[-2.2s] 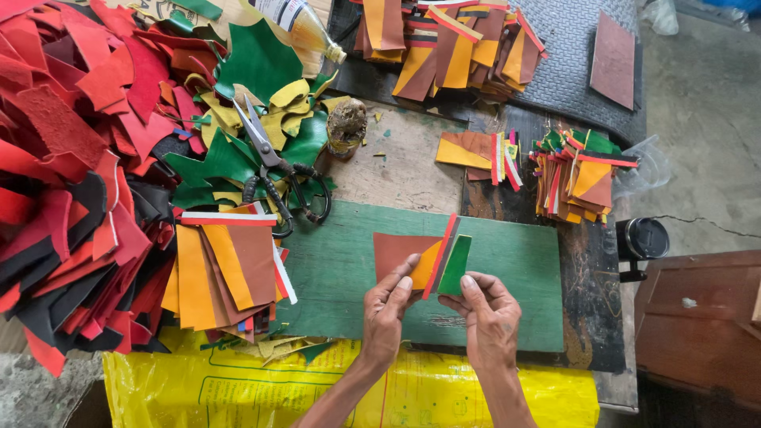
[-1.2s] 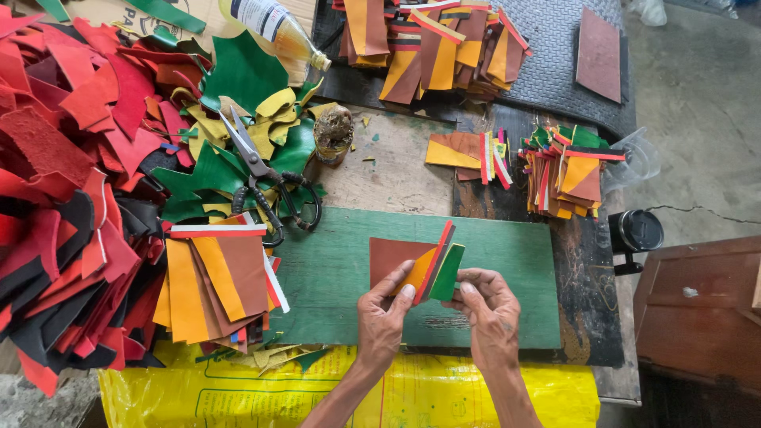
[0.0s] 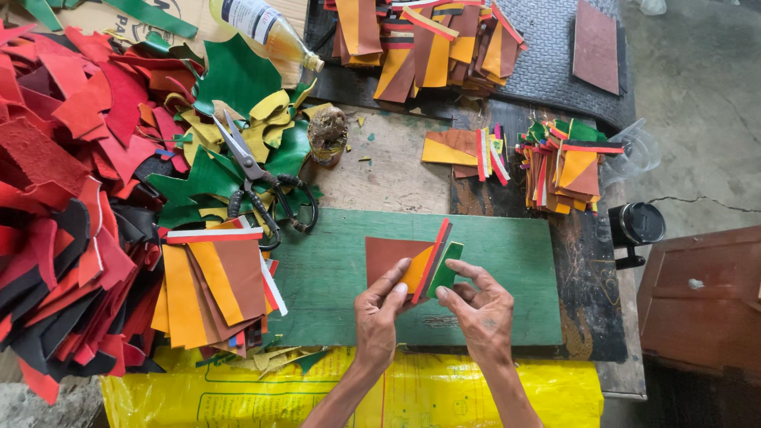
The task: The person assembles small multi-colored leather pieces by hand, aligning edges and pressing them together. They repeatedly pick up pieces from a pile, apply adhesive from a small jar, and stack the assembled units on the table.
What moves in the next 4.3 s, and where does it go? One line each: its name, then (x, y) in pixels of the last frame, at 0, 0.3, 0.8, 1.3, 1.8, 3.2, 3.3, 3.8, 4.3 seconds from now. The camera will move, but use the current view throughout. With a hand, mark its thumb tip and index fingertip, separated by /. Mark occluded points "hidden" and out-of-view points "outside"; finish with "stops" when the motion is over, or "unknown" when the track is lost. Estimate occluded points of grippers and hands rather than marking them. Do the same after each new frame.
brown and orange leather panel with red and black trim: (408, 262) (406, 261) (404, 261) (400, 261) (403, 261) (398, 311) (400, 305) (397, 312) (390, 318)
small green leather strip: (446, 269) (445, 269) (447, 267) (444, 269) (445, 271) (453, 292) (455, 291) (449, 297) (440, 300)
left hand: (401, 285)/(406, 260) (420, 294)/(406, 258) (421, 291)/(405, 257) (419, 290)/(401, 258) (418, 288)/(404, 261) (430, 313)/(457, 227) (425, 309)/(454, 235) (426, 309)/(447, 264) (422, 310)/(435, 276)
right hand: (439, 291)/(449, 261) (435, 296)/(447, 263) (437, 294)/(450, 259) (432, 293)/(447, 259) (436, 293)/(446, 265) (440, 317)/(454, 289) (442, 313)/(455, 286) (447, 310)/(453, 284) (437, 312)/(444, 284)

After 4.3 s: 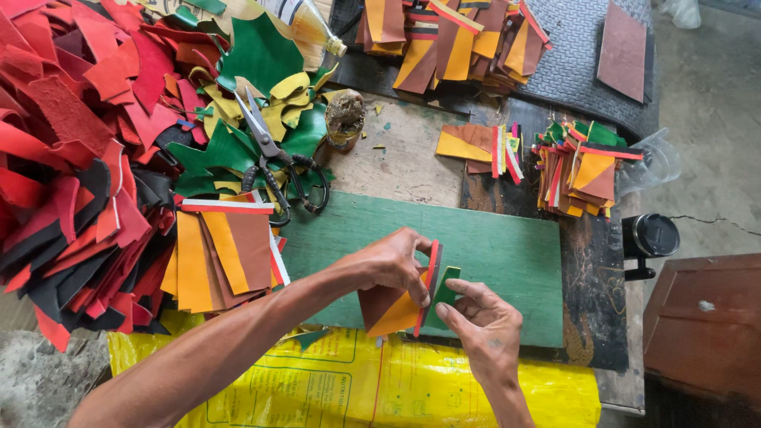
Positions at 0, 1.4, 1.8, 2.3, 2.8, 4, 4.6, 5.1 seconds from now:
brown and orange leather panel with red and black trim: (392, 309) (390, 315) (391, 315) (390, 322) (387, 321) (397, 322) (395, 330) (405, 344)
small green leather strip: (444, 296) (435, 311) (436, 313) (435, 318) (429, 319) (442, 311) (437, 306) (430, 307)
left hand: (424, 304)/(440, 272) (422, 305)/(433, 271) (424, 306)/(435, 275) (426, 299)/(427, 270) (423, 295)/(428, 265) (425, 296)/(428, 257) (416, 291)/(419, 261) (408, 301)/(403, 302)
right hand: (439, 307)/(448, 281) (435, 308)/(442, 285) (442, 301)/(456, 279) (440, 300)/(445, 284) (440, 293)/(441, 286) (444, 294)/(438, 289) (431, 295)/(429, 303) (422, 296)/(420, 305)

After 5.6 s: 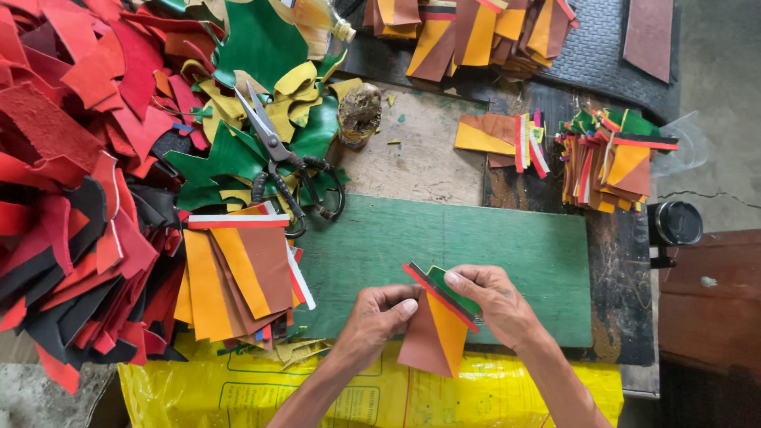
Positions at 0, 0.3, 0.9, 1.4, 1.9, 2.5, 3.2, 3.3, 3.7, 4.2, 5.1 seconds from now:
brown and orange leather panel with red and black trim: (436, 332) (432, 331) (422, 332) (431, 337) (447, 329) (461, 328) (638, 205) (639, 177) (615, 172) (654, 162) (654, 162)
small green leather strip: (454, 292) (447, 291) (440, 284) (448, 288) (463, 283) (475, 278) (659, 161) (655, 137) (627, 141) (660, 128) (660, 128)
left hand: (413, 304)/(428, 295) (404, 290)/(418, 291) (415, 277)/(411, 289) (433, 285)/(433, 292) (449, 279)/(447, 288) (470, 295)/(468, 297) (452, 282)/(439, 246) (441, 282)/(431, 254) (453, 264)/(447, 237) (497, 173)/(541, 119) (514, 169)/(526, 148)
right hand: (449, 277)/(438, 290) (441, 274)/(432, 287) (431, 288)/(426, 288) (449, 301)/(443, 301) (466, 299)/(456, 292) (478, 293)/(470, 289) (669, 189)/(686, 169) (662, 156)/(674, 138) (631, 157)/(672, 132) (570, 197)/(575, 170) (544, 193)/(558, 144)

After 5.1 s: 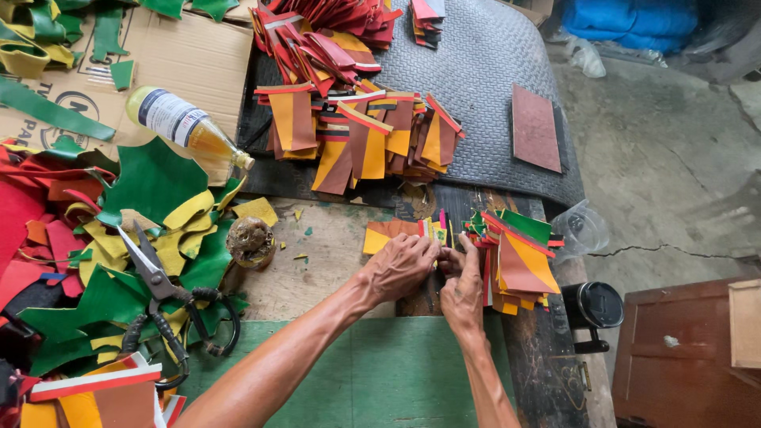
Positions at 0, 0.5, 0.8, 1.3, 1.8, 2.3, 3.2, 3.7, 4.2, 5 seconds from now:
orange and brown leather panel with red and white trim: (386, 234) (379, 236) (385, 223) (361, 317) (330, 358) (316, 370) (326, 377) stops
small green leather strip: hidden hidden (407, 194) (401, 291) (385, 358) (396, 383) (393, 377) stops
left hand: (425, 262)/(432, 240) (430, 238)/(423, 237) (390, 178)/(396, 180) (398, 266)/(400, 247) (367, 398)/(366, 364) (351, 391)/(348, 360) (358, 405)/(354, 362) stops
right hand: (456, 281)/(460, 235) (450, 274)/(439, 241) (439, 265)/(433, 250) (400, 295)/(396, 278) (385, 356)/(394, 338) (412, 389)/(432, 362) (386, 412)/(394, 371) (383, 418)/(392, 372) stops

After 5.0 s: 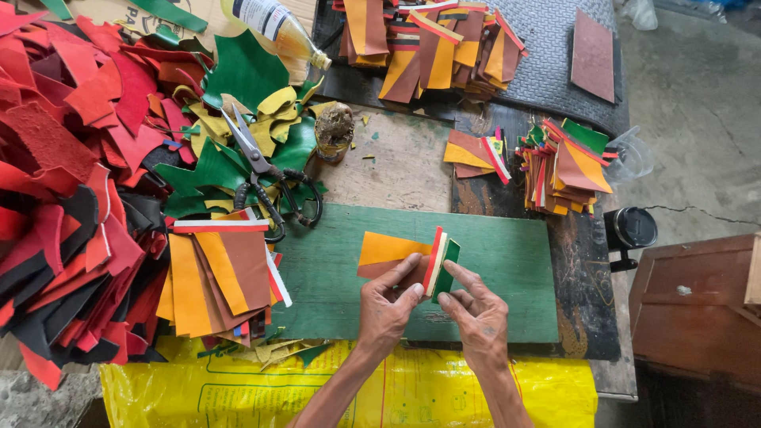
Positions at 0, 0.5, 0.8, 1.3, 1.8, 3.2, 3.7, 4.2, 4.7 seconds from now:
orange and brown leather panel with red and white trim: (398, 256) (397, 256) (397, 256) (398, 257) (395, 260) (394, 269) stops
left hand: (421, 287)/(418, 253) (421, 287)/(417, 254) (422, 287)/(417, 255) (423, 289)/(418, 256) (428, 292)/(414, 256) (425, 291)/(412, 267) stops

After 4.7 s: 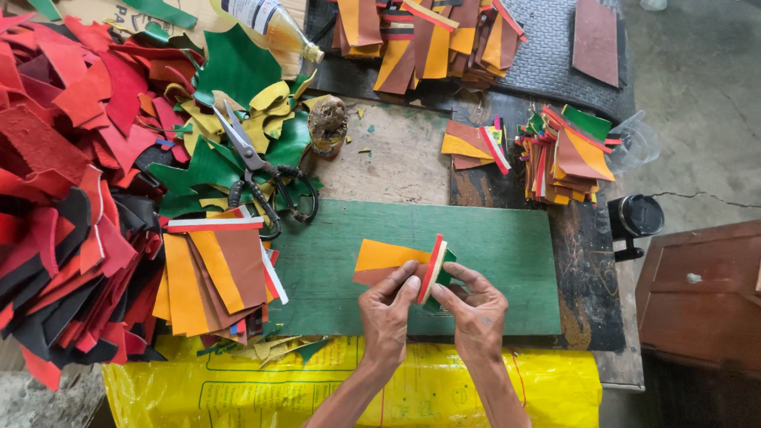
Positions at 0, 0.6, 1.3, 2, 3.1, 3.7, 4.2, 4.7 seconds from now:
orange and brown leather panel with red and white trim: (395, 263) (397, 296) (394, 295) (393, 298) (392, 303) (393, 307) (391, 309) (387, 311)
small green leather strip: (444, 271) (451, 285) (442, 285) (441, 295) (438, 312) stops
left hand: (418, 280)/(415, 260) (433, 308)/(452, 234) (427, 291)/(438, 245) (427, 292)/(438, 250) (430, 294)/(437, 258) (430, 290)/(435, 260) (428, 289)/(434, 261) (428, 284)/(430, 259)
right hand: (436, 289)/(447, 265) (445, 300)/(452, 274) (440, 295)/(444, 270) (443, 293)/(450, 271) (446, 294)/(450, 276) stops

